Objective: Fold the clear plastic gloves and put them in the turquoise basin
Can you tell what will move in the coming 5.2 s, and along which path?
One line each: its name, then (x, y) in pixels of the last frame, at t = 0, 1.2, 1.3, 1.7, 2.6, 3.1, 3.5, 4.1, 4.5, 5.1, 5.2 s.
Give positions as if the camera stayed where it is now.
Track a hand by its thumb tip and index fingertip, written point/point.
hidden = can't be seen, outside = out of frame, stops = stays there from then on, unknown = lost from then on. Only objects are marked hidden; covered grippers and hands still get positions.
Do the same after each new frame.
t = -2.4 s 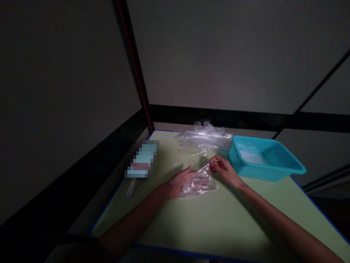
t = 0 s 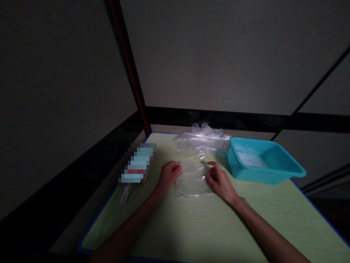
left hand: (181, 168)/(182, 171) (180, 165)/(174, 156) (179, 164)/(174, 155) (174, 167)/(174, 159) (180, 170)/(176, 160) (180, 163)/(174, 153) (171, 180)/(168, 166) (175, 195)/(172, 176) (175, 197)/(170, 177) (175, 198)/(169, 176) (173, 200)/(167, 178)
right hand: (208, 177)/(206, 165) (208, 177)/(206, 165) (208, 176)/(206, 165) (209, 176)/(206, 164) (208, 177)/(205, 166) (208, 177)/(205, 167) (212, 181)/(211, 171) (217, 190)/(216, 178) (217, 190)/(217, 178) (218, 192)/(217, 180) (218, 194)/(217, 181)

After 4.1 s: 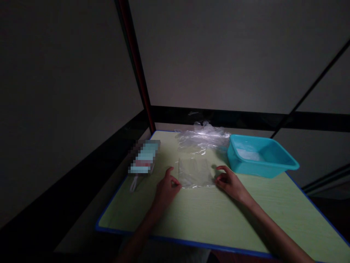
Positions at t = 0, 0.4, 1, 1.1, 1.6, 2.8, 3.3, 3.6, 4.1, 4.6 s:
clear plastic glove: (196, 173) (196, 174) (196, 174) (195, 175) (197, 175) (195, 176) (197, 176) (197, 175) (203, 183) (194, 184)
left hand: (178, 186)/(175, 169) (178, 188)/(174, 171) (178, 189)/(172, 170) (176, 190)/(171, 171) (195, 175)/(195, 165) (189, 202)/(194, 183) (188, 194)/(194, 181) (185, 189)/(193, 182) (179, 173)/(180, 179) (182, 169)/(179, 174)
right hand: (217, 182)/(216, 171) (217, 182)/(217, 172) (217, 184)/(217, 174) (218, 185)/(216, 175) (201, 173)/(197, 164) (215, 190)/(214, 192) (216, 186)/(211, 186) (216, 181)/(214, 183) (225, 170)/(225, 175) (210, 173)/(214, 177)

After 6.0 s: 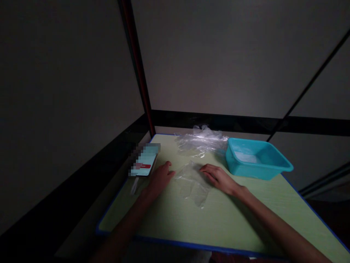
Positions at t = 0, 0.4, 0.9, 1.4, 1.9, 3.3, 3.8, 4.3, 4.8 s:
left hand: (173, 172)/(172, 167) (179, 190)/(183, 181) (181, 191)/(185, 179) (180, 187)/(184, 176) (178, 189)/(185, 179) (184, 205)/(192, 196) (180, 210)/(189, 194) (211, 210)/(216, 185) (211, 214)/(216, 189)
right hand: (204, 174)/(198, 175) (195, 179)/(189, 166) (200, 185)/(198, 169) (200, 184)/(200, 169) (204, 181)/(201, 166) (202, 187)/(200, 169) (202, 192)/(200, 168) (227, 200)/(225, 200) (226, 199)/(220, 198)

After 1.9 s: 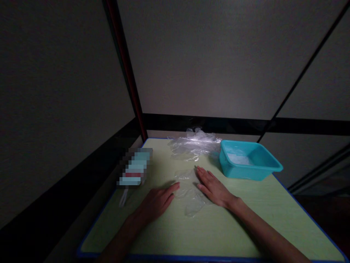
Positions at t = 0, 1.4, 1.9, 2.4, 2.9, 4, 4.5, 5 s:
clear plastic glove: (190, 191) (189, 191) (190, 191) (193, 190) (194, 189) (194, 193) (193, 190) (191, 180)
left hand: (172, 196)/(180, 185) (178, 213)/(187, 203) (174, 219)/(184, 201) (207, 217)/(211, 190) (206, 221)/(211, 193) (196, 179)/(199, 169) (196, 200)/(205, 189) unknown
right hand: (198, 186)/(196, 170) (196, 192)/(195, 173) (197, 197)/(195, 172) (222, 204)/(220, 204) (221, 204)/(215, 202) (219, 206)/(209, 203) (213, 195)/(206, 193) (202, 169)/(205, 174)

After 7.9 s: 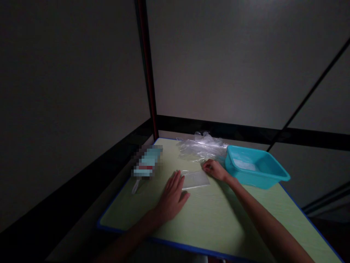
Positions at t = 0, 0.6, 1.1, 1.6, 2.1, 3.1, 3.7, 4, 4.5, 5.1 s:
left hand: (188, 195)/(186, 179) (192, 206)/(195, 192) (189, 197)/(193, 189) (191, 197)/(194, 183) (193, 197)/(190, 181) (188, 181)/(188, 166) (201, 186)/(201, 172) (198, 189)/(194, 174) (189, 189)/(185, 174) (181, 192)/(180, 176)

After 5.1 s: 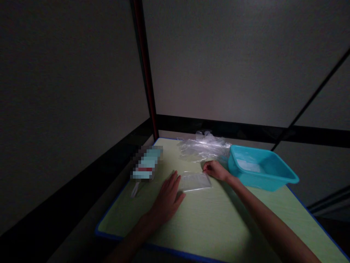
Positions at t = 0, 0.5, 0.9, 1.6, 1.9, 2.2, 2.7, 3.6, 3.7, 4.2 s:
clear plastic glove: (195, 181) (196, 183) (196, 196) (195, 193) (195, 194) (195, 187) (193, 186) (190, 187) stops
left hand: (182, 194)/(181, 178) (179, 196)/(180, 179) (179, 200)/(183, 185) (190, 225)/(200, 204) (191, 226)/(200, 203) (191, 208)/(195, 195) (187, 190)/(186, 197) (184, 188)/(183, 178) (183, 189)/(182, 179) (194, 205)/(193, 185)
right hand: (203, 172)/(203, 173) (204, 176)/(202, 174) (211, 204)/(214, 207) (209, 209)/(208, 211) (209, 207)/(203, 206) (205, 189)/(205, 192) (195, 177)/(196, 179) (191, 203)/(187, 180) (192, 202)/(187, 180) (194, 195)/(188, 180)

